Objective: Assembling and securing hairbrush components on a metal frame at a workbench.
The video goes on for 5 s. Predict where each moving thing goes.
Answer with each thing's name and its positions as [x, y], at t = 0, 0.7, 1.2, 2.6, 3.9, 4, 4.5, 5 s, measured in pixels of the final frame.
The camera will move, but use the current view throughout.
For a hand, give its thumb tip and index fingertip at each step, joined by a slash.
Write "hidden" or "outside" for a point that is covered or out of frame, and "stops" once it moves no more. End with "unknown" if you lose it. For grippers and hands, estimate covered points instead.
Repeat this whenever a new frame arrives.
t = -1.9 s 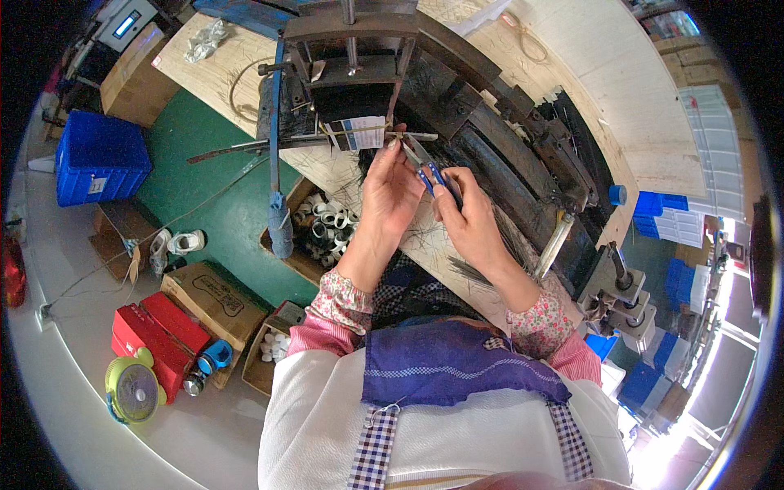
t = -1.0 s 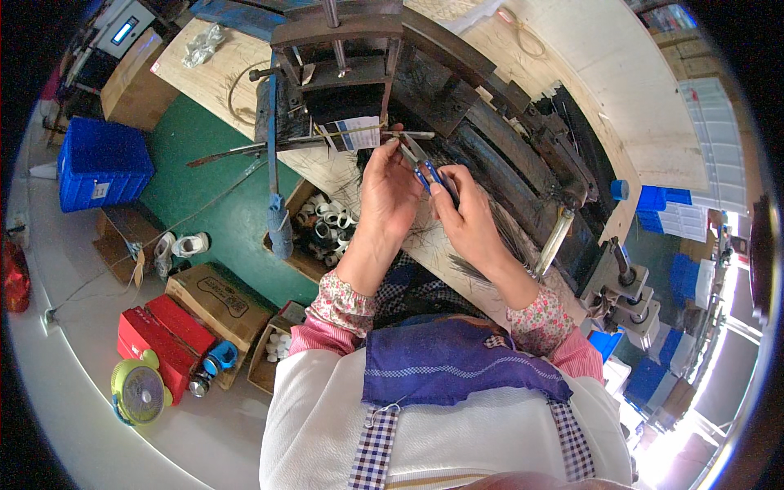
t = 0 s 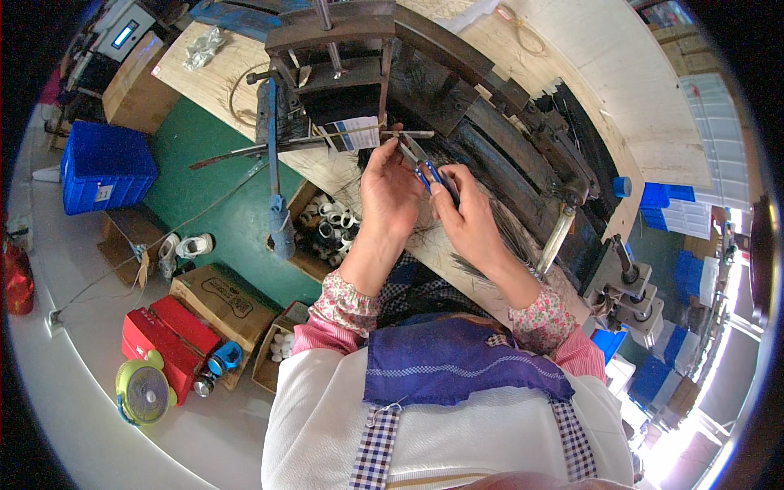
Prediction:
blue-handled scissors: [423, 167] [423, 166] [423, 166] [479, 180] [409, 133] [408, 131] [415, 124] [431, 117]
left hand: [387, 141]/[399, 129] [391, 140]/[399, 128] [391, 139]/[399, 128] [392, 143]/[396, 124] [417, 137]/[413, 129] [415, 136]/[413, 127] [406, 128]/[410, 117] [410, 128]/[413, 118]
right hand: [435, 188]/[439, 176] [434, 188]/[438, 176] [432, 188]/[437, 176] [463, 187]/[465, 179] [432, 138]/[412, 126] [429, 141]/[410, 125] [414, 136]/[418, 113] [420, 124]/[421, 105]

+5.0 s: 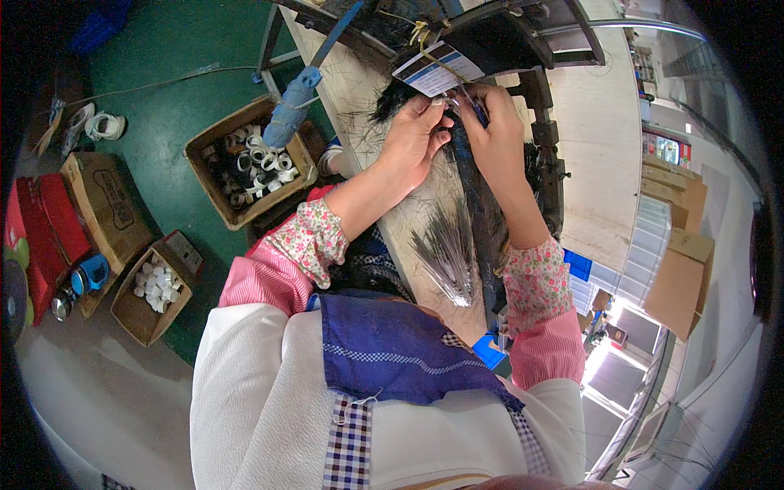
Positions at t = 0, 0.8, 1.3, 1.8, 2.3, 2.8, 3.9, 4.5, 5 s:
blue-handled scissors: [474, 107] [449, 104] [461, 104] [467, 105] [468, 105] [469, 107] [521, 245] [505, 278] [502, 284]
small brass-colored metal piece: hidden hidden hidden hidden hidden hidden [499, 231] [492, 270] [492, 273]
left hand: [441, 102]/[447, 97] [440, 103]/[445, 99] [440, 101]/[445, 96] [443, 99]/[449, 96] [445, 99]/[448, 95] [441, 99]/[446, 98] [484, 225]/[485, 224] [488, 266]/[485, 263] [487, 275]/[488, 268]
right hand: [461, 105]/[473, 93] [443, 113]/[464, 98] [447, 106]/[468, 96] [451, 104]/[469, 99] [451, 102]/[468, 97] [453, 105]/[468, 98] [509, 247]/[496, 244] [498, 282]/[492, 277] [493, 285]/[489, 278]

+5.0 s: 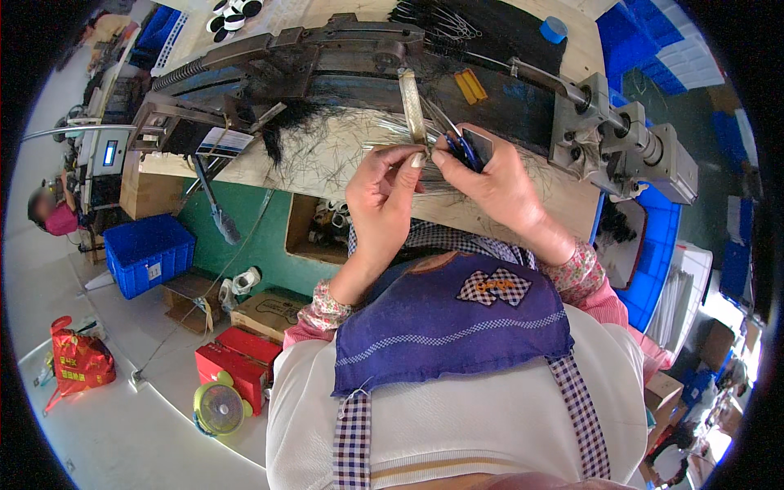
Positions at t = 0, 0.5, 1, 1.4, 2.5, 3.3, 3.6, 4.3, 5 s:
blue-handled scissors: [461, 145] [457, 148] [462, 141] [466, 135] [383, 118] [320, 119] [314, 114] [279, 104] [272, 89]
small brass-colored metal piece: [426, 151] [425, 156] [425, 154] [420, 150] [349, 141] [311, 142] [310, 143] [284, 123] [280, 114]
left hand: [416, 161]/[418, 152] [416, 168]/[419, 151] [410, 158]/[418, 152] [405, 156]/[415, 150] [338, 150]/[349, 144] [311, 152]/[319, 141] [310, 154]/[315, 144] [282, 130]/[289, 128] [281, 122]/[287, 122]
right hand: [438, 160]/[442, 154] [438, 163]/[444, 150] [436, 155]/[439, 155] [444, 147]/[443, 150] [363, 137]/[365, 119] [312, 142]/[306, 124] [307, 139]/[304, 120] [270, 120]/[291, 99] [270, 96]/[284, 72]

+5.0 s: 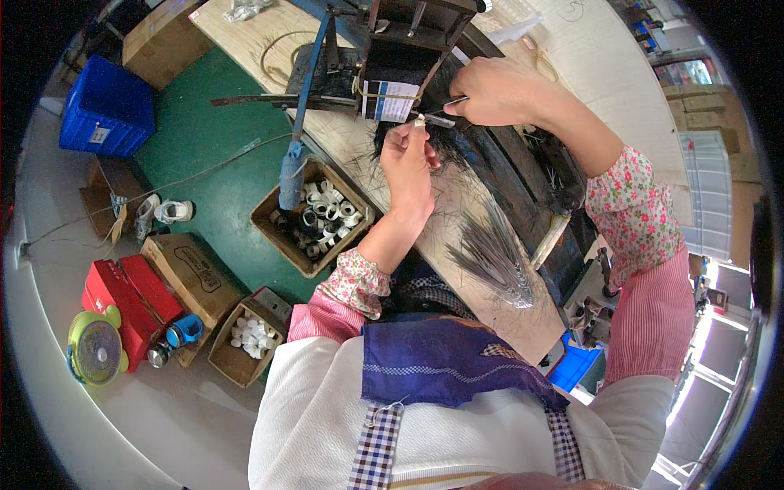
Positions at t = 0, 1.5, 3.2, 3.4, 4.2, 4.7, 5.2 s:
blue-handled scissors: [456, 100] [438, 98] hidden hidden [544, 236] [563, 282] [563, 290]
small brass-colored metal piece: [421, 118] hidden hidden hidden [496, 208] [545, 259] [551, 270]
left hand: [418, 125]/[418, 129] [418, 130]/[419, 123] [417, 126]/[418, 127] [415, 129]/[415, 128] [490, 211]/[492, 192] [535, 264]/[542, 243] [541, 272]/[552, 256]
right hand: [453, 106]/[474, 99] [443, 107]/[459, 93] [438, 103]/[446, 101] [438, 104]/[442, 96] [520, 231]/[530, 219] [547, 278]/[556, 269] [549, 285]/[560, 276]

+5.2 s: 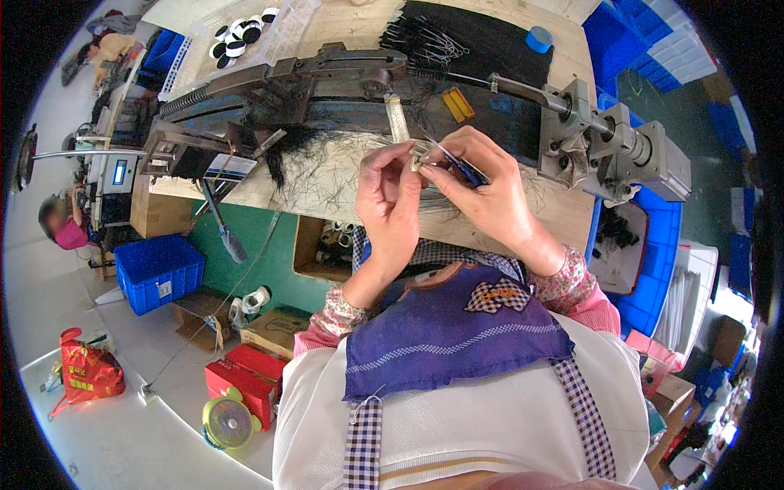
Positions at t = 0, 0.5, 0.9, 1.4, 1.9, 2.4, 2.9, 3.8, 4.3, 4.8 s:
blue-handled scissors: [458, 164] [465, 157] [475, 154] [476, 151] [480, 149] [485, 156] [476, 166] [473, 159] [468, 154] [463, 155]
small brass-colored metal piece: [419, 158] [422, 155] [435, 165] [435, 160] [445, 167] [448, 168] [445, 169] [442, 175] stops
left hand: [415, 168]/[406, 146] [415, 165]/[410, 145] [423, 172]/[427, 158] [423, 159]/[434, 166] [426, 167]/[441, 172] [438, 183]/[435, 172] [433, 185]/[433, 169] [434, 185]/[427, 178] [430, 179]/[432, 176] [427, 180]/[435, 178]
right hand: [428, 174]/[439, 154] [434, 175]/[441, 165] [445, 170]/[454, 162] [451, 165]/[450, 163] [454, 166]/[457, 168] [458, 168]/[461, 165] [454, 180]/[461, 167] [448, 178]/[454, 177] [448, 174]/[450, 175] [451, 173]/[445, 172]

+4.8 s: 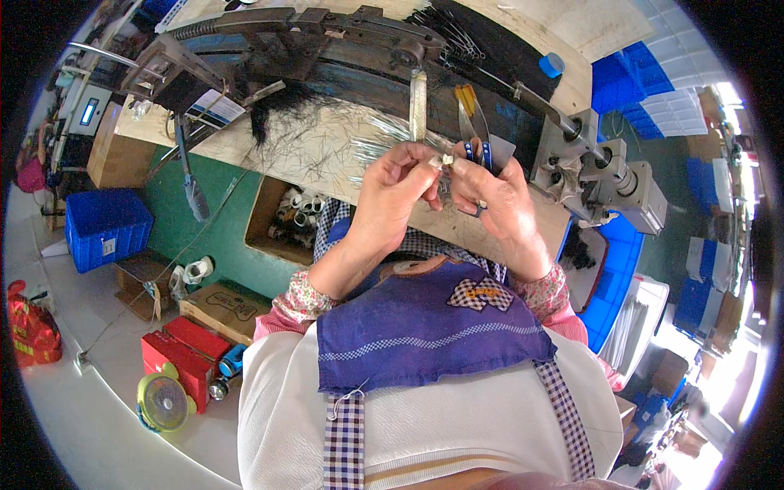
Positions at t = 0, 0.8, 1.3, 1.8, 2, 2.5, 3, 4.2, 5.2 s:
blue-handled scissors: [475, 147] [475, 139] [405, 127] [391, 120] [387, 126] [380, 132] [343, 96] [303, 81] [275, 70]
small brass-colored metal piece: [446, 159] [398, 138] [367, 137] [359, 144] [354, 145] [341, 145] [297, 112] [283, 107] [281, 111]
left hand: [434, 163]/[440, 164] [388, 146]/[396, 144] [353, 148]/[367, 145] [347, 152]/[352, 141] [345, 155]/[348, 145] [335, 154]/[339, 149] [292, 124]/[299, 117] [280, 118]/[286, 114] [276, 116]/[284, 105]
right hand: [460, 161]/[452, 160] [456, 155]/[437, 141] [375, 143]/[380, 137] [367, 139]/[376, 139] [362, 146]/[371, 145] [354, 158]/[353, 138] [317, 107]/[352, 100] [287, 98]/[320, 80] [269, 75]/[287, 52]

